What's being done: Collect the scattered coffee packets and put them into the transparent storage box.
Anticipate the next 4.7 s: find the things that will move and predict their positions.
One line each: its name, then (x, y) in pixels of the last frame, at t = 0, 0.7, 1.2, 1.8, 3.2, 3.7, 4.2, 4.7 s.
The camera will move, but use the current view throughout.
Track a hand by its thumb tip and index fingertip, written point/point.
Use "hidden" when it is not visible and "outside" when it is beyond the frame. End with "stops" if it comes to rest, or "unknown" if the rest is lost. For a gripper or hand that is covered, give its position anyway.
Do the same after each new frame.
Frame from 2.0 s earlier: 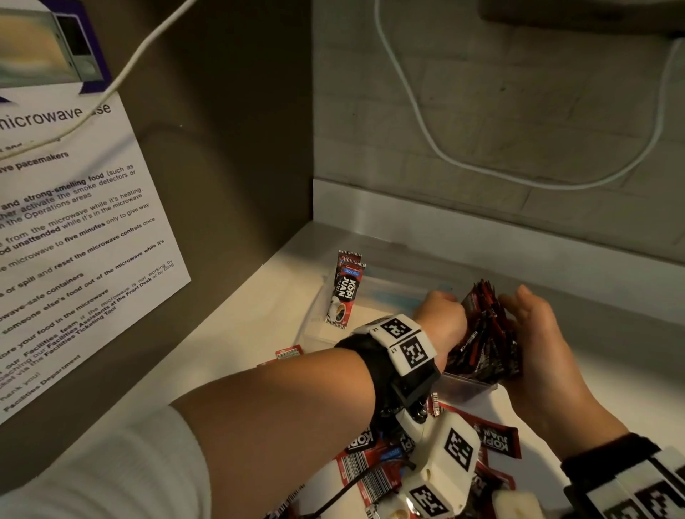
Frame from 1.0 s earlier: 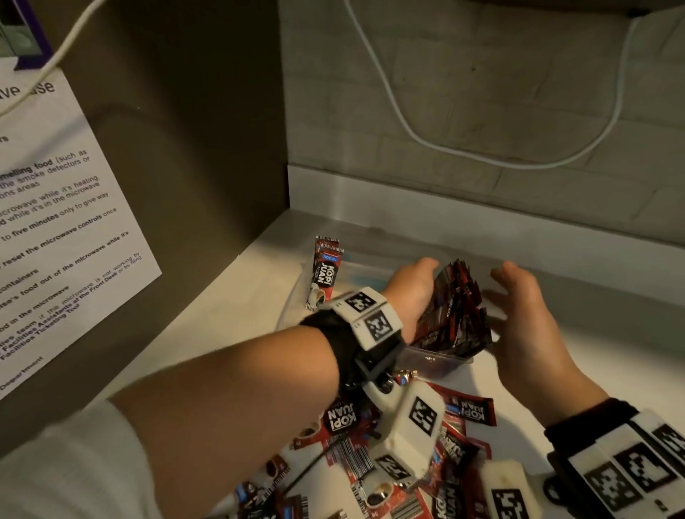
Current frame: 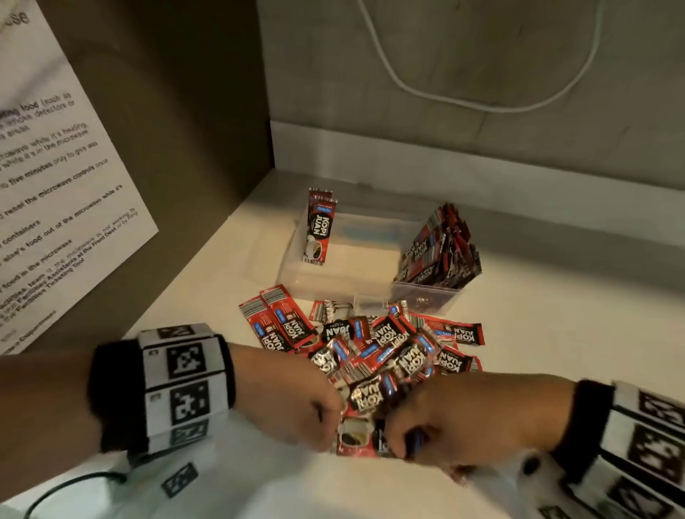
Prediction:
bunch of red and black coffee packets: (276, 318) (276, 318) (269, 340) (286, 327) (296, 371) (301, 377) (390, 377) (341, 360)
bunch of red and black coffee packets: hidden hidden hidden hidden (346, 366) (458, 330) (435, 367) (406, 378)

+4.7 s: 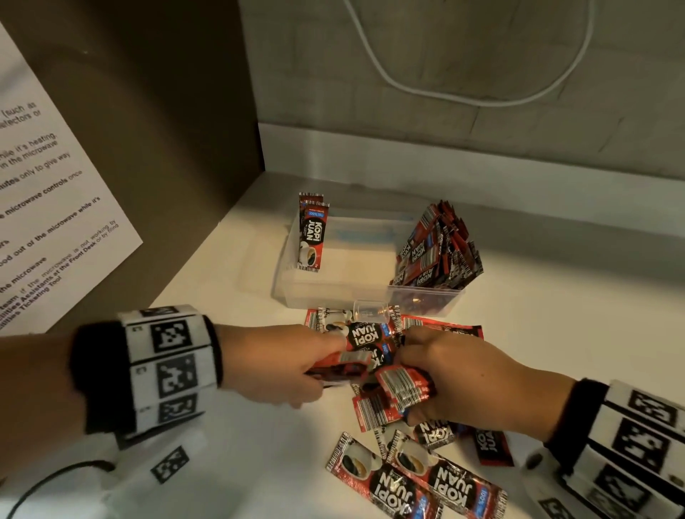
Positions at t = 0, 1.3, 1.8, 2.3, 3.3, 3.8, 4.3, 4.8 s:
bunch of red and black coffee packets: (338, 367) hidden hidden (364, 252) (385, 232) hidden hidden hidden
bunch of red and black coffee packets: (405, 387) hidden hidden (400, 247) hidden hidden hidden hidden

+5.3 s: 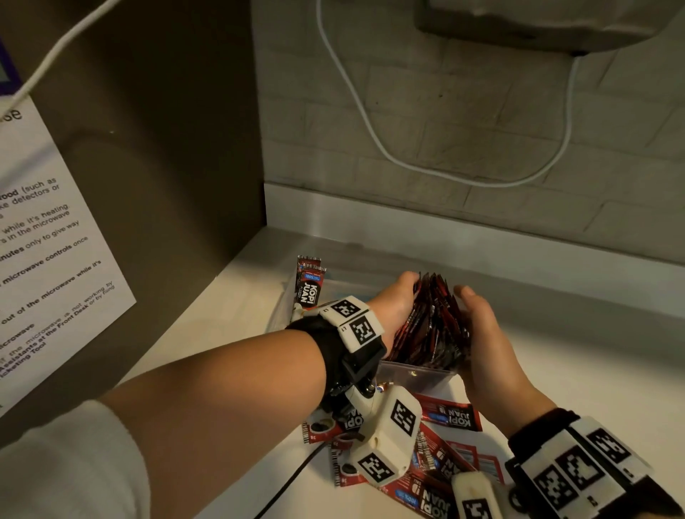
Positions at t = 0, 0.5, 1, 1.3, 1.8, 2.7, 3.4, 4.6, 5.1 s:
left hand: (421, 278)/(441, 313) (434, 279)/(450, 317) (422, 285)/(430, 311) (425, 287)/(435, 315) (417, 292)/(436, 312) (418, 281)/(426, 300) (343, 482)/(349, 383) (309, 421)/(312, 409) (314, 436)/(333, 416)
right hand: (458, 285)/(438, 287) (442, 280)/(439, 272) (413, 300)/(414, 294) (431, 300)/(418, 311) (452, 282)/(455, 285) (480, 283)/(467, 292) outside/(389, 424) outside/(465, 498) (494, 507)/(503, 490)

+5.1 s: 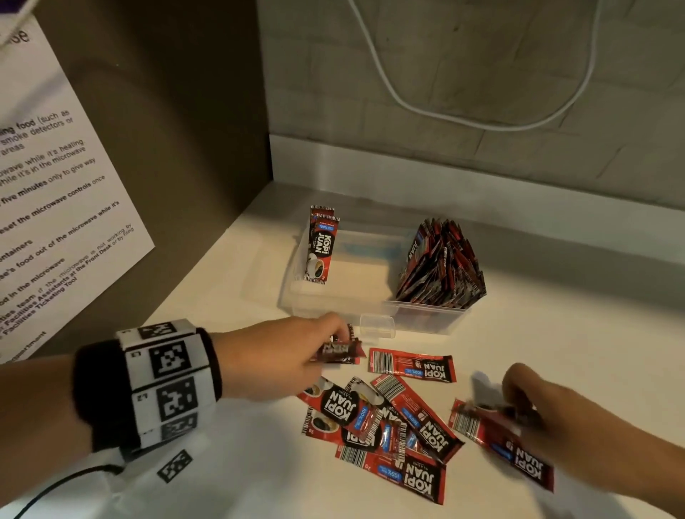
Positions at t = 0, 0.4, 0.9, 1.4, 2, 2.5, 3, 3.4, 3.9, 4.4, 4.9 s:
handful of Kopi Juan coffee packets: (337, 351) (342, 391) (316, 345) (307, 356) (320, 385) (332, 352) (374, 393) (384, 358) (397, 409) (345, 300) (361, 302)
handful of Kopi Juan coffee packets: (501, 439) (486, 424) (471, 381) (410, 365) (411, 371) (426, 385) (468, 352) (369, 454) (419, 477) (398, 286) (371, 313)
left hand: (331, 363)/(348, 347) (346, 410)/(336, 389) (319, 357)/(321, 330) (291, 369)/(294, 364) (310, 418)/(327, 374) (323, 370)/(325, 367) (361, 436)/(370, 389) (375, 381)/(385, 363) (376, 421)/(383, 398) (398, 302)/(388, 279) (396, 277)/(403, 275)
right hand: (496, 422)/(505, 407) (467, 434)/(485, 431) (450, 386)/(467, 389) (405, 373)/(401, 351) (406, 394)/(401, 371) (411, 423)/(416, 373) (449, 376)/(467, 375) (370, 474)/(346, 407) (392, 483)/(372, 433) (366, 355)/(374, 280) (360, 364)/(341, 237)

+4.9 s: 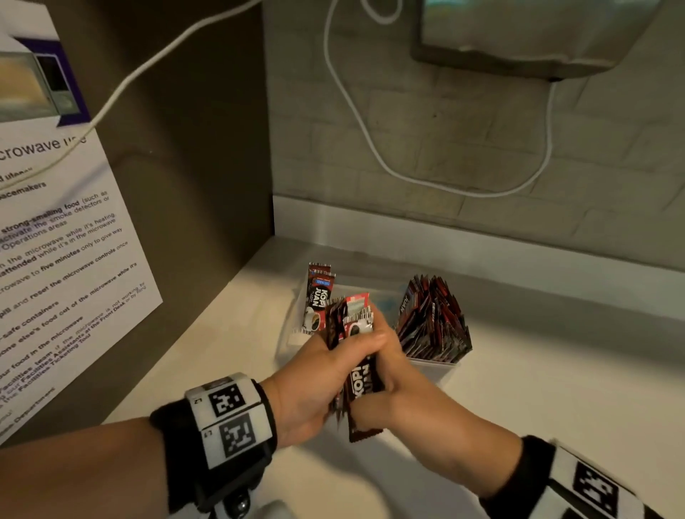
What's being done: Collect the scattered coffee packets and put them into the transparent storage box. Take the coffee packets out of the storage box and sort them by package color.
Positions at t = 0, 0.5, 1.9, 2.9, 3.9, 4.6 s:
small stack of red coffee packets: (318, 297) (318, 297) (318, 297) (318, 297) (342, 278) hidden
handful of Kopi Juan coffee packets: (353, 358) (383, 281) hidden hidden hidden hidden
left hand: (386, 335)/(392, 332) (404, 284)/(395, 279) (414, 299)/(430, 309) (405, 266)/(408, 300) (340, 285)/(333, 280) (388, 397)/(390, 300)
right hand: (352, 420)/(336, 298) (460, 285)/(482, 266) (445, 288)/(428, 296) (453, 289)/(434, 298) (457, 291)/(438, 301) (434, 295)/(403, 305)

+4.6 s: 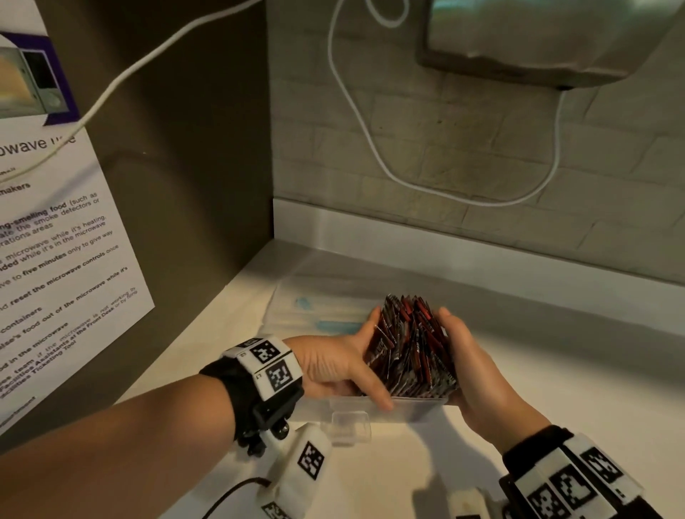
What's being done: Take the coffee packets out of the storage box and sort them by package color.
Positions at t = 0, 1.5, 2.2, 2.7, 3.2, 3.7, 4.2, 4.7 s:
bundle of red Kopi Juan packets: hidden (377, 349) (368, 345) (360, 339) (361, 338) (362, 336) (314, 320) (310, 292)
left hand: (384, 415)/(389, 311) (384, 386)/(392, 347) (376, 362)/(391, 343) (375, 357)/(385, 343) (373, 352)/(388, 337) (373, 355)/(385, 339) (333, 311)/(333, 316) (336, 274)/(349, 264)
right hand: (435, 308)/(402, 317) (429, 309)/(402, 323) (380, 351)/(378, 310) (377, 363)/(376, 320) (370, 349)/(378, 345) (369, 366)/(375, 341) (388, 311)/(398, 290) (296, 353)/(315, 269)

